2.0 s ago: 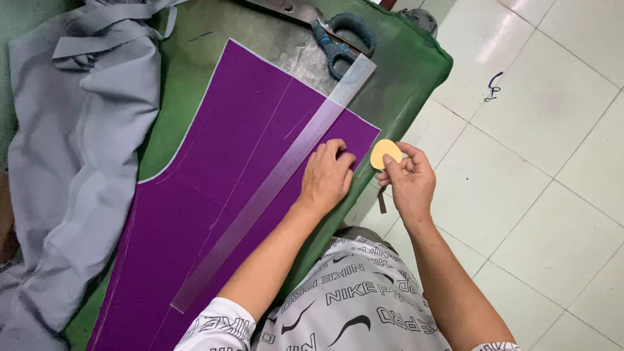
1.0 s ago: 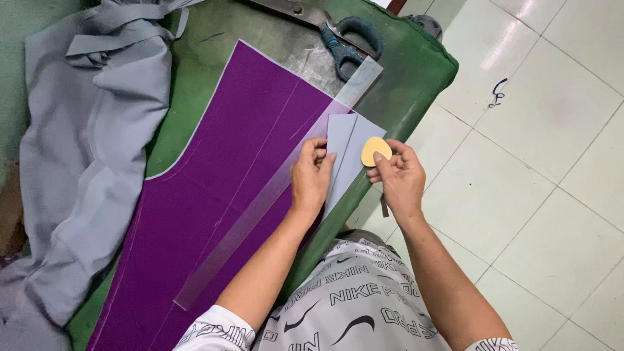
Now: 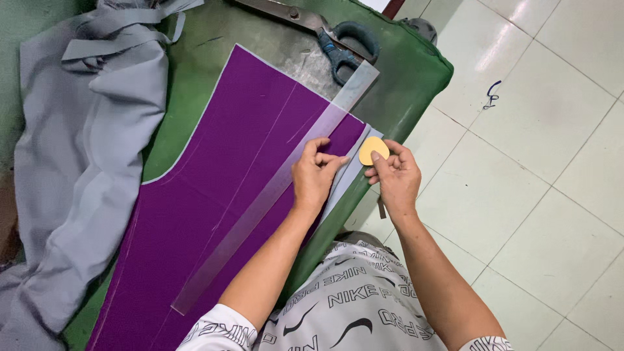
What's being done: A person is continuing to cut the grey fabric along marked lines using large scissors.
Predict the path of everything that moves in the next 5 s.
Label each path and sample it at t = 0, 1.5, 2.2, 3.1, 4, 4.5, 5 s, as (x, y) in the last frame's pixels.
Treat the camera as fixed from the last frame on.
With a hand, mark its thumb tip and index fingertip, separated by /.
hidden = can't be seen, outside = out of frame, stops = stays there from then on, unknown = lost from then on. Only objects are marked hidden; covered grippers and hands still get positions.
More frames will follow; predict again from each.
yellow tailor's chalk: (373, 151) (388, 139) (352, 189) (330, 222) (278, 289) (242, 338) outside
clear plastic ruler: (275, 188) (303, 217) (309, 216) (259, 287) (219, 340) outside outside
left hand: (346, 163)/(331, 147) (316, 210)/(321, 187) (318, 214)/(322, 190) (266, 283)/(270, 259) (224, 336)/(229, 313) outside/(198, 346) outside
right hand: (376, 158)/(386, 148) (389, 145)/(399, 135) (353, 194)/(362, 183) (329, 228)/(338, 216) (276, 300)/(285, 285) (241, 343)/(250, 328) outside

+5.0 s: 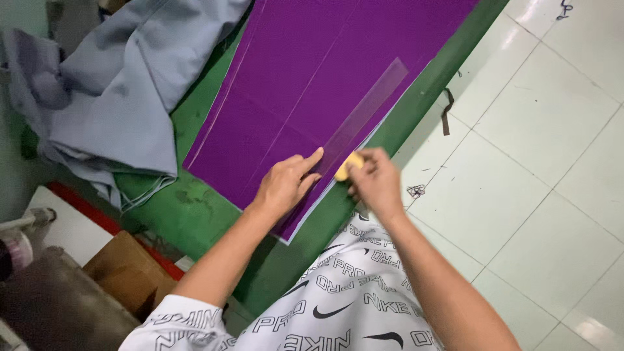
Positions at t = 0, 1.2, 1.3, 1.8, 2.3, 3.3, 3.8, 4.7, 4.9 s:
yellow tailor's chalk: (349, 166) (285, 255) (284, 257) (385, 161) (514, 28) outside outside outside outside
clear plastic ruler: (329, 160) (300, 188) (301, 189) (319, 145) outside outside outside outside outside
purple fabric trouser panel: (341, 34) (341, 34) (341, 34) (341, 34) (341, 34) (349, 5) (347, 9) (353, 6) (353, 6)
left hand: (315, 182)/(323, 157) (291, 214)/(293, 189) (291, 214)/(292, 188) (314, 163)/(314, 134) outside outside outside outside outside
right hand: (352, 169)/(359, 159) (286, 257)/(284, 243) (288, 259)/(285, 245) (383, 168)/(381, 164) (515, 35)/(507, 40) outside outside outside outside

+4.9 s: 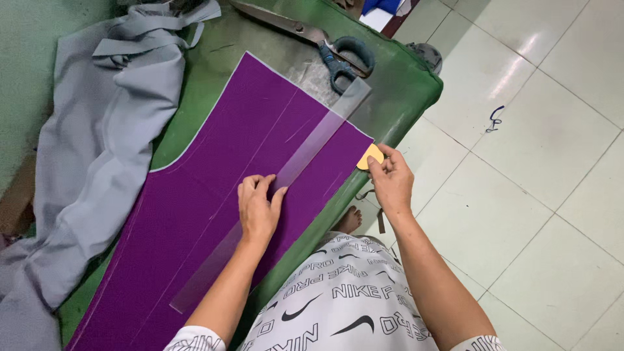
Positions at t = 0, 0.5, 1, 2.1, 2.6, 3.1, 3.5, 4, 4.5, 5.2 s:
yellow tailor's chalk: (371, 157) (376, 149) (375, 146) (333, 202) (289, 256) (276, 270) (255, 297) (248, 303) (211, 345) outside
clear plastic ruler: (270, 196) (296, 206) (290, 223) (251, 273) (241, 279) (212, 317) (199, 328) outside outside outside
left hand: (284, 194)/(274, 181) (305, 205)/(312, 183) (299, 220)/(304, 199) (255, 273)/(263, 251) (245, 282)/(252, 260) (217, 317)/(226, 295) (199, 331)/(208, 308) outside/(182, 344) outside outside
right hand: (373, 164)/(380, 153) (379, 156)/(388, 146) (376, 151)/(385, 141) (333, 209)/(342, 196) (288, 261)/(296, 248) (276, 277)/(286, 262) (254, 301)/(263, 289) (247, 310)/(258, 295) (209, 350)/(218, 335) outside

